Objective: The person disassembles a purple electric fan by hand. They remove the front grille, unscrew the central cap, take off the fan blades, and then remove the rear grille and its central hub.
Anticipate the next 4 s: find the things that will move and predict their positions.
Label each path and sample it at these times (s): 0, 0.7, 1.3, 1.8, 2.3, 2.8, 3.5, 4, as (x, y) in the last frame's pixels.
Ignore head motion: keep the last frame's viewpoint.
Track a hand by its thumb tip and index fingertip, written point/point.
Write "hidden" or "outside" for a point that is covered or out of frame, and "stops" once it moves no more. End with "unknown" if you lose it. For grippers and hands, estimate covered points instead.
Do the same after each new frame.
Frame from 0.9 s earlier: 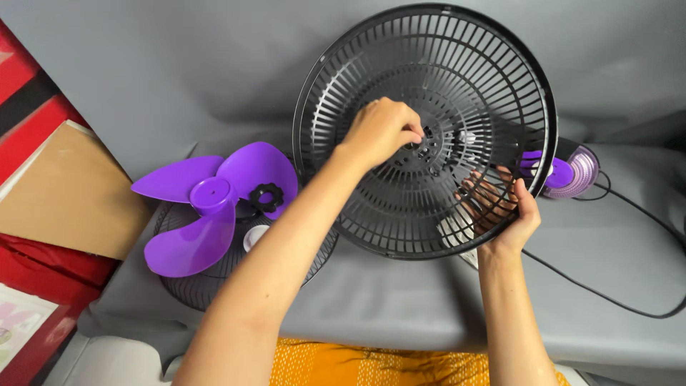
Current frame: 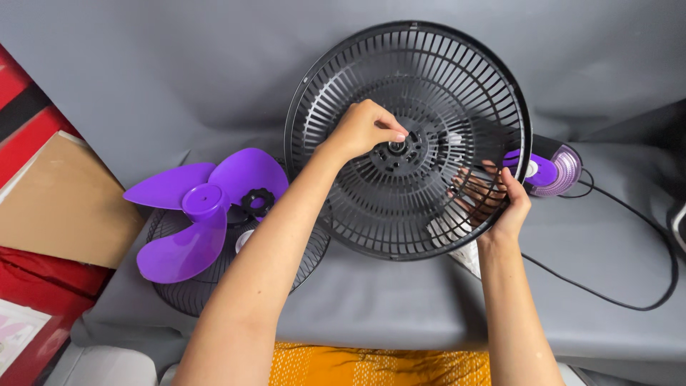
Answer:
left hand: (402, 140)/(403, 131) (401, 145)/(404, 136) (403, 146)/(404, 136) (402, 146)/(403, 137) (393, 151)/(382, 116) (387, 188)/(382, 123) (389, 182)/(376, 126) (386, 188)/(378, 127)
right hand: (508, 170)/(486, 162) (506, 175)/(484, 167) (495, 191)/(477, 183) (487, 191)/(497, 183) (391, 189)/(413, 130) (398, 192)/(412, 129) (293, 194)/(284, 178) (266, 224)/(257, 212)

